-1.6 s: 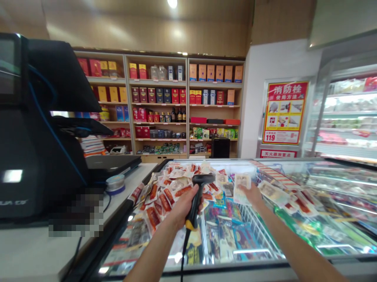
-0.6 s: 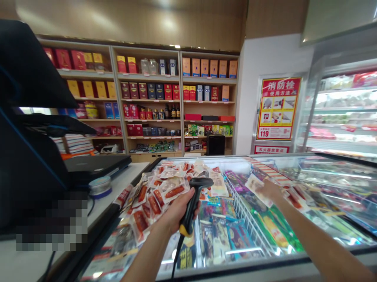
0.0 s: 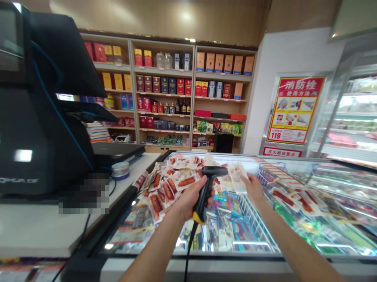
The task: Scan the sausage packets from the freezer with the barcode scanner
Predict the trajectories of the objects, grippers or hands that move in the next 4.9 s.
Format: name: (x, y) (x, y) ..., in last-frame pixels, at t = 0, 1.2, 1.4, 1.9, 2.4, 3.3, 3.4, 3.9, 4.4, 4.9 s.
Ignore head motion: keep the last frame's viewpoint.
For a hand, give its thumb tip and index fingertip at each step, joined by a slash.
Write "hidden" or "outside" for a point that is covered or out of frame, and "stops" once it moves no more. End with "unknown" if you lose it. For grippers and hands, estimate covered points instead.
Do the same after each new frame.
black and yellow barcode scanner: (206, 189) (211, 188) (215, 189) (205, 191) (198, 190) (209, 186) (209, 186) (207, 185) (206, 185) (174, 185)
white-backed snack packet: (238, 178) (227, 182) stops
red sausage packet: (282, 197) (278, 189) (279, 193) (256, 183) (240, 172) (247, 172) (247, 172) (245, 172) (243, 169) (235, 171)
left hand: (206, 178)/(213, 187) (212, 179)/(217, 188) (216, 179)/(221, 187) (205, 181)/(210, 192) (197, 180)/(201, 191) (211, 177)/(216, 189) (211, 178)/(214, 188) (208, 177)/(215, 187) (207, 176)/(212, 185) (177, 178)/(181, 183)
right hand: (242, 176)/(243, 179) (274, 186)/(277, 184) (280, 194)/(285, 190) (253, 184)/(253, 178) (238, 176)/(239, 170) (245, 175)/(244, 170) (244, 174)/(244, 170) (243, 175)/(243, 170) (240, 171)/(243, 167) (233, 167)/(235, 163)

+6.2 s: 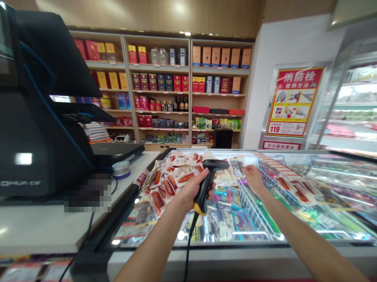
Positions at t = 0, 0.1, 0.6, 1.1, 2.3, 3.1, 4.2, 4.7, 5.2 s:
black and yellow barcode scanner: (207, 181) (207, 180) (209, 180) (206, 178) (205, 184) (207, 186) (195, 184) (216, 186) (219, 190)
small clear greyish snack packet: (237, 167) (237, 166) (239, 166) (244, 170) hidden hidden hidden hidden hidden
red sausage packet: (283, 183) (283, 183) (283, 183) (283, 183) (255, 171) (243, 172) (237, 167) stops
red sausage packet: (300, 193) (300, 193) (300, 193) (300, 193) (300, 193) (300, 193) (300, 193) (278, 187) (259, 177)
left hand: (207, 170)/(213, 179) (208, 170)/(215, 178) (210, 169)/(218, 177) (206, 168)/(212, 176) (206, 174)/(210, 184) (211, 177)/(214, 188) (197, 177)/(200, 182) (218, 178)/(221, 187) (222, 180)/(224, 192)
right hand: (243, 168)/(245, 170) (243, 169)/(245, 171) (244, 169)/(246, 171) (249, 171)/(250, 173) (256, 178)/(254, 169) (246, 176)/(243, 168) (259, 174)/(260, 171) (274, 189)/(278, 187) (254, 180)/(254, 175)

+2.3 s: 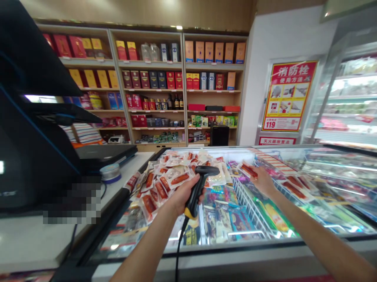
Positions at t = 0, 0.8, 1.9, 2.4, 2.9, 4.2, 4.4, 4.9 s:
black and yellow barcode scanner: (198, 186) (199, 188) (186, 186) (209, 187) (213, 192) (175, 189) (185, 188) (211, 187)
red sausage packet: (249, 171) (236, 173) (230, 166) stops
red sausage packet: (294, 190) (294, 190) (294, 190) (273, 184) (253, 176) (233, 169) (241, 180) (241, 180)
red sausage packet: (296, 182) (296, 182) (296, 182) (296, 182) (296, 182) (296, 182) (296, 182) (286, 176)
left hand: (199, 175)/(203, 186) (203, 179)/(206, 191) (189, 178)/(192, 183) (212, 178)/(214, 188) (215, 182)/(218, 194) (178, 179)/(184, 186) (189, 179)/(191, 183) (214, 177)/(218, 185)
right hand: (252, 175)/(250, 166) (242, 174)/(238, 166) (255, 172)/(256, 168) (270, 186)/(274, 183) (250, 178)/(249, 172) (230, 169)/(230, 169) (246, 170)/(246, 167) (288, 182)/(287, 175)

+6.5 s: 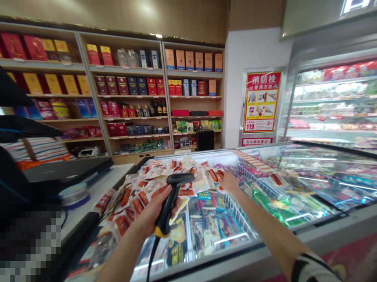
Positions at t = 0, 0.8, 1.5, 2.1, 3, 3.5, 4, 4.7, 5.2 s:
black and yellow barcode scanner: (170, 200) (201, 194) (182, 203) (180, 204) (182, 212) (186, 206) (190, 198) (165, 197) (184, 197)
red sausage packet: (276, 179) (260, 176) (247, 187) (245, 192) (230, 182) (229, 181) (230, 180) (220, 173) (220, 173)
left hand: (172, 187)/(179, 196) (202, 183)/(206, 193) (184, 190)/(191, 201) (181, 193)/(188, 200) (185, 199)/(191, 213) (189, 194)/(193, 205) (193, 189)/(197, 201) (168, 189)/(171, 192) (186, 187)/(190, 196)
right hand: (221, 178)/(221, 174) (266, 182)/(263, 176) (245, 188)/(249, 183) (253, 197)/(251, 197) (233, 187)/(232, 187) (231, 186)/(232, 185) (232, 186)/(232, 186) (239, 170)/(242, 168) (271, 178)/(280, 173)

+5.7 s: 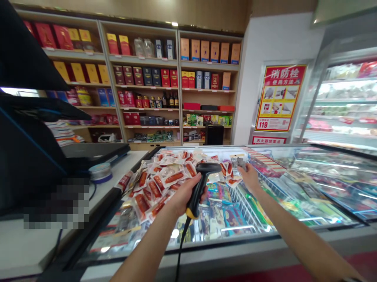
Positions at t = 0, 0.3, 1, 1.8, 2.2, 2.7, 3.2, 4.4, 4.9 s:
black and yellow barcode scanner: (199, 186) (203, 184) (222, 181) (209, 183) (219, 182) (210, 184) (206, 184) (198, 183) (188, 192)
small clear greyish snack packet: (238, 161) (237, 163) (249, 164) hidden hidden hidden hidden hidden hidden
small clear greyish snack packet: hidden hidden hidden hidden (299, 182) (240, 169) (233, 168) hidden hidden
left hand: (200, 175)/(206, 185) (203, 174)/(210, 183) (223, 169)/(230, 178) (213, 175)/(216, 180) (221, 173)/(224, 181) (212, 173)/(216, 183) (207, 173)/(214, 182) (196, 173)/(203, 181) (187, 179)/(197, 187)
right hand: (239, 167)/(240, 165) (237, 168)/(239, 167) (249, 170)/(250, 168) (257, 170)/(262, 168) (292, 184)/(305, 183) (237, 173)/(248, 163) (228, 174)/(239, 162) unknown

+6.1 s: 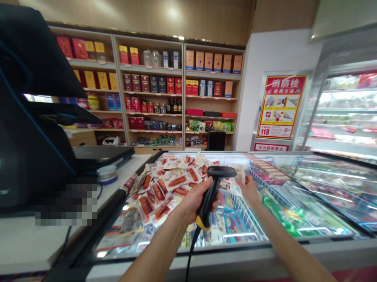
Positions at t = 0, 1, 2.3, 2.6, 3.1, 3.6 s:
black and yellow barcode scanner: (210, 193) (208, 183) (274, 176) (265, 176) stops
pale translucent snack packet: (239, 176) (218, 180) stops
small clear greyish snack packet: hidden (238, 178) (249, 175) stops
left hand: (211, 178)/(218, 189) (208, 178)/(213, 184) (249, 178)/(244, 172) (252, 183)/(242, 174) stops
right hand: (236, 179)/(240, 177) (238, 177)/(238, 172) (275, 175)/(265, 171) (267, 173)/(257, 172) (269, 174)/(256, 173) (271, 174)/(258, 173)

